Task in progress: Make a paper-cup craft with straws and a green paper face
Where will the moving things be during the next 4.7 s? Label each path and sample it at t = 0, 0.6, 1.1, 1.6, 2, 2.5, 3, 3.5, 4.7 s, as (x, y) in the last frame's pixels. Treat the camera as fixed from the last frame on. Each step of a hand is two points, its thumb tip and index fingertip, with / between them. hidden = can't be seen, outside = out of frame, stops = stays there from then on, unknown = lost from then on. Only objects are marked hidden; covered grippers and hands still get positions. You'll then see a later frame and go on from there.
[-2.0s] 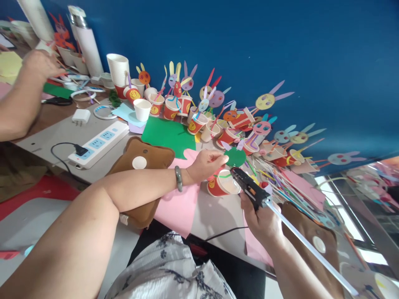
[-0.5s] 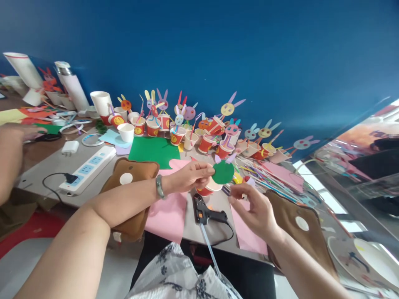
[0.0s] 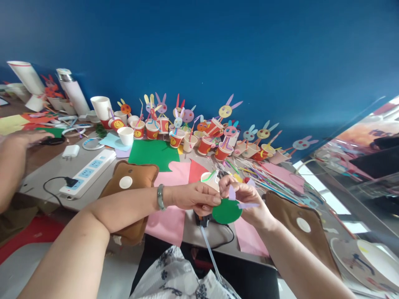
green paper bunny face: (226, 211) (232, 174) (224, 167) (221, 171) (218, 171) stops
left hand: (222, 202)/(206, 203) (218, 164)/(212, 173) (211, 180)/(218, 171) (220, 183)/(217, 175) (219, 181)/(216, 176) (217, 176)/(215, 175) (219, 175)/(217, 175) (223, 178)/(218, 175) (220, 181)/(215, 173)
right hand: (229, 204)/(225, 199) (236, 178)/(235, 176) (230, 170)/(228, 166) (228, 170)/(226, 170) (227, 170)/(224, 171) (227, 169)/(224, 170) (223, 171)/(221, 168) (218, 173)/(221, 177) (216, 171)/(216, 173)

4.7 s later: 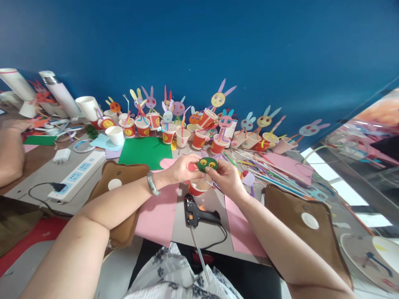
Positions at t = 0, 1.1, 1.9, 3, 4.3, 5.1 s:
green paper bunny face: (208, 164) (207, 165) (206, 166) (206, 165) (235, 154) (246, 151)
red paper cup with green and white straws: (199, 184) (199, 185) (200, 185) (200, 184) (216, 170) (223, 168)
left hand: (209, 177)/(204, 169) (208, 174)/(204, 169) (203, 171)/(202, 167) (204, 171)/(202, 168) (187, 148)/(187, 149) (178, 133)/(178, 138)
right hand: (204, 167)/(206, 169) (205, 170)/(207, 173) (207, 172)/(206, 173) (206, 171)/(204, 172) (227, 161)/(227, 156) (236, 158)/(237, 152)

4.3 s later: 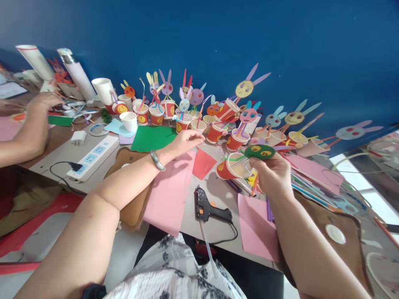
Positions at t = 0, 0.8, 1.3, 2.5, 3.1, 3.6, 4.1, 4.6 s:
green paper bunny face: (259, 152) (274, 149) (250, 156) (210, 136) (200, 125) (206, 132) (218, 146) (239, 140)
red paper cup with green and white straws: (233, 167) (242, 166) (229, 172) (209, 163) (205, 153) (210, 159) (213, 169) (224, 163)
left hand: (204, 140)/(204, 142) (197, 123)/(196, 129) (202, 124)/(200, 135) (212, 144)/(206, 145) (204, 133)/(201, 133) (208, 140)/(202, 142) (216, 154)/(210, 155) (206, 150)/(214, 153)
right hand: (249, 159)/(249, 153) (260, 157)/(262, 149) (242, 162)/(242, 157) (265, 152)/(265, 153) (279, 149)/(280, 152) (250, 159)/(252, 158) (218, 177)/(215, 174) (231, 172)/(233, 172)

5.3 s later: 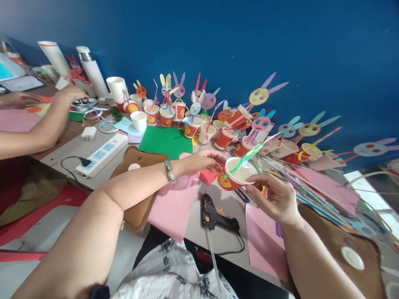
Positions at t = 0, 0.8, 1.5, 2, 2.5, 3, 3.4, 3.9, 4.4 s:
green paper bunny face: (252, 152) (262, 145) (249, 151) (240, 157) (236, 158) (239, 163) stops
red paper cup with green and white straws: (236, 174) (239, 171) (232, 173) (227, 176) (223, 177) (223, 178) stops
left hand: (216, 167)/(228, 163) (229, 162)/(227, 161) (219, 159)/(221, 161) (216, 163)/(218, 161) (221, 166)/(214, 168) (224, 175)/(217, 175) (220, 175)/(216, 175) (216, 174)/(213, 174) (217, 173)/(212, 173)
right hand: (246, 184)/(247, 181) (249, 179)/(251, 178) (242, 182)/(244, 181) (235, 185)/(239, 187) (230, 184)/(232, 188) (234, 190)/(233, 186) (225, 226)/(223, 220) (223, 221)/(217, 213) (226, 222)/(219, 214)

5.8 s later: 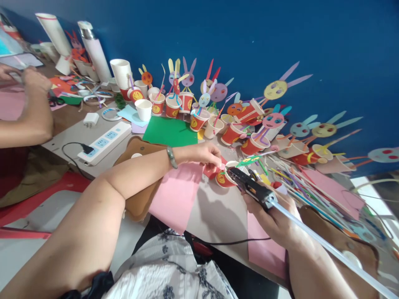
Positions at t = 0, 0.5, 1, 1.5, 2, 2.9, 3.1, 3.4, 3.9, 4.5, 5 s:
right hand: (247, 194)/(246, 196) (244, 190)/(249, 203) stops

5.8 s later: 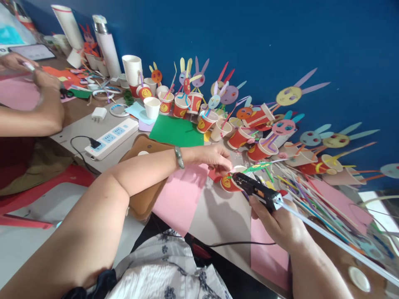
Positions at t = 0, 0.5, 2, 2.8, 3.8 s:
black hot glue gun: (256, 190) (256, 191) (259, 189) (257, 190) (207, 211)
right hand: (251, 196)/(257, 211) (252, 196)/(257, 211) (252, 195)/(255, 208) (252, 195)/(254, 207) (217, 214)/(214, 209)

